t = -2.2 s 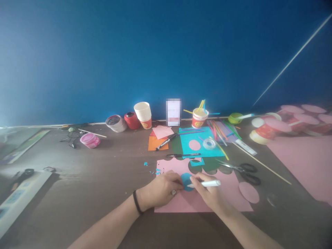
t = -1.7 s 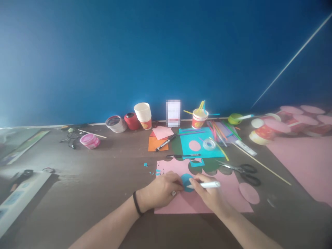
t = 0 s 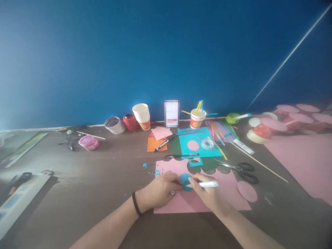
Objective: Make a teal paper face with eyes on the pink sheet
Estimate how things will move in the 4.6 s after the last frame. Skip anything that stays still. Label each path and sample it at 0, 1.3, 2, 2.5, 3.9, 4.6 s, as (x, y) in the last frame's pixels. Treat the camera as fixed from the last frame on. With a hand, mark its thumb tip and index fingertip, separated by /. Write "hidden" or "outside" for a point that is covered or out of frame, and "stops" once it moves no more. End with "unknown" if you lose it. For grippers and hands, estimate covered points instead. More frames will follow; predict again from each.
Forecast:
right hand: (191, 179)/(191, 186) (193, 179)/(200, 189) (193, 178)/(201, 188) (193, 179)/(199, 189) (194, 177)/(195, 186) (195, 176)/(197, 186)

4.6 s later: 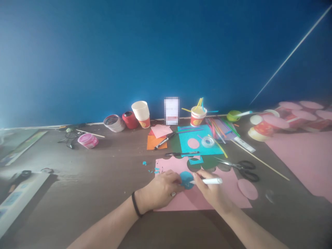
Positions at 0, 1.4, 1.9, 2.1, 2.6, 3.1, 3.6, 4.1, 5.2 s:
white marker pen: (207, 181) (208, 180) (210, 178) (209, 179) (210, 179) (212, 177) (211, 178) (219, 176) (204, 187)
right hand: (195, 174)/(197, 184) (195, 174)/(198, 181) (197, 173)/(200, 181) (196, 174)/(198, 182) (197, 172)/(202, 182) (199, 171)/(202, 179) (198, 172)/(201, 181) (208, 167)/(208, 175) (192, 181)/(194, 188)

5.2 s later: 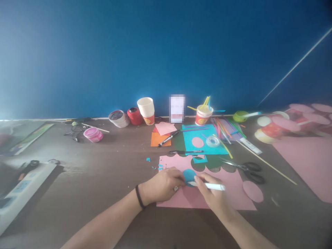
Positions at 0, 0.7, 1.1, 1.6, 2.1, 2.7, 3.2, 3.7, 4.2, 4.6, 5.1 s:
white marker pen: (209, 185) (209, 186) (208, 186) (208, 186) (209, 185) (207, 186) (227, 176) (229, 173) (229, 176) (220, 180) (218, 195)
white marker cap: (176, 188) (176, 188) (176, 188) (176, 188) (176, 188) (176, 187) (172, 180) (175, 178) (178, 180) (180, 182) (188, 191)
left hand: (177, 185)/(188, 188) (177, 185)/(188, 188) (177, 185)/(188, 188) (177, 185)/(188, 188) (178, 185)/(188, 188) (176, 185)/(188, 188) (180, 180)/(186, 184) (176, 176)/(187, 171) (180, 174)/(188, 173) (183, 183)/(187, 183) (186, 195)/(192, 191)
right hand: (196, 179)/(198, 186) (197, 179)/(199, 187) (195, 180)/(196, 187) (196, 180)/(197, 187) (196, 179)/(196, 186) (194, 181)/(195, 188) (223, 166)/(218, 177) (220, 166)/(218, 167) (219, 169)/(216, 169) (217, 174)/(208, 176) (207, 188)/(206, 198)

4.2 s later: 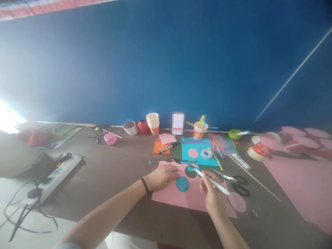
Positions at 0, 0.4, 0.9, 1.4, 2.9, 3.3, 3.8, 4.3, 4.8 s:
white marker pen: (212, 181) (204, 183) (197, 191) (196, 192) (223, 191) (227, 186) (221, 179) (197, 182) (193, 180)
white marker cap: (171, 181) (173, 182) (178, 190) (180, 194) hidden hidden hidden hidden hidden
left hand: (174, 177)/(181, 177) (175, 183)/(179, 184) (176, 193)/(182, 191) (180, 198)/(184, 196) (174, 202)/(180, 192) (171, 200)/(177, 196) (172, 199)/(178, 201) (174, 203)/(182, 194) (174, 203)/(182, 193)
right hand: (204, 175)/(203, 175) (201, 177)/(195, 180) (190, 184)/(189, 194) (187, 191)/(187, 195) (223, 198)/(219, 189) (223, 191)/(221, 184) (217, 186)/(216, 180) (196, 190)/(193, 183) (195, 191)/(189, 180)

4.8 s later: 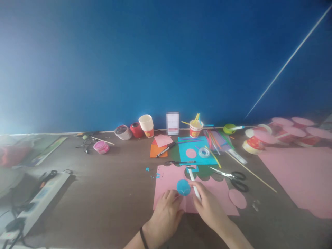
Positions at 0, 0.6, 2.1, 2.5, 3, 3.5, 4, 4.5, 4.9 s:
white marker pen: (195, 185) (196, 185) (196, 185) (210, 179) (233, 165) (229, 162) (236, 169) stops
left hand: (177, 211)/(185, 199) (176, 211)/(186, 198) (177, 209)/(185, 194) (176, 209)/(185, 194) (174, 205)/(181, 192) (158, 178)/(161, 171) (152, 176)/(155, 171) (157, 177)/(160, 175) (149, 178)/(154, 174)
right hand: (198, 195)/(190, 185) (198, 196)/(189, 183) (196, 194)/(190, 186) (209, 188)/(203, 178) (239, 171)/(231, 168) (236, 169)/(229, 165) (240, 173)/(234, 169) (233, 184)/(230, 180) (230, 186)/(227, 183)

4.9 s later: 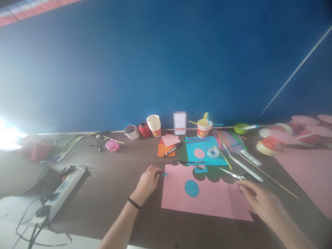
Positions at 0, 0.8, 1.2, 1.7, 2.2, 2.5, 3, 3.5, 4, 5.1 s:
small teal paper scrap: (164, 175) (168, 176) (191, 178) (192, 180) (192, 181) (193, 180) (193, 180) (190, 179) (193, 178) (196, 179)
black-handled scissors: (241, 178) (241, 178) (241, 178) (241, 178) (241, 178) (241, 178) (241, 178) (241, 178) (249, 180) (215, 200)
left hand: (157, 175)/(162, 172) (168, 176)/(169, 178) (193, 179)/(192, 179) (194, 180)/(191, 183) (192, 178)/(190, 182) (192, 177)/(191, 183) (194, 180)/(193, 184) (191, 178)/(189, 180) (193, 178)/(192, 180) (197, 179)/(194, 181)
right hand: (242, 188)/(239, 184) (225, 188)/(222, 185) (195, 176)/(192, 176) (194, 178)/(190, 177) (195, 179)/(189, 177) (195, 181)/(191, 178) (195, 180)/(196, 187) (231, 176)/(227, 174) (260, 183)/(255, 182) (214, 204)/(218, 207)

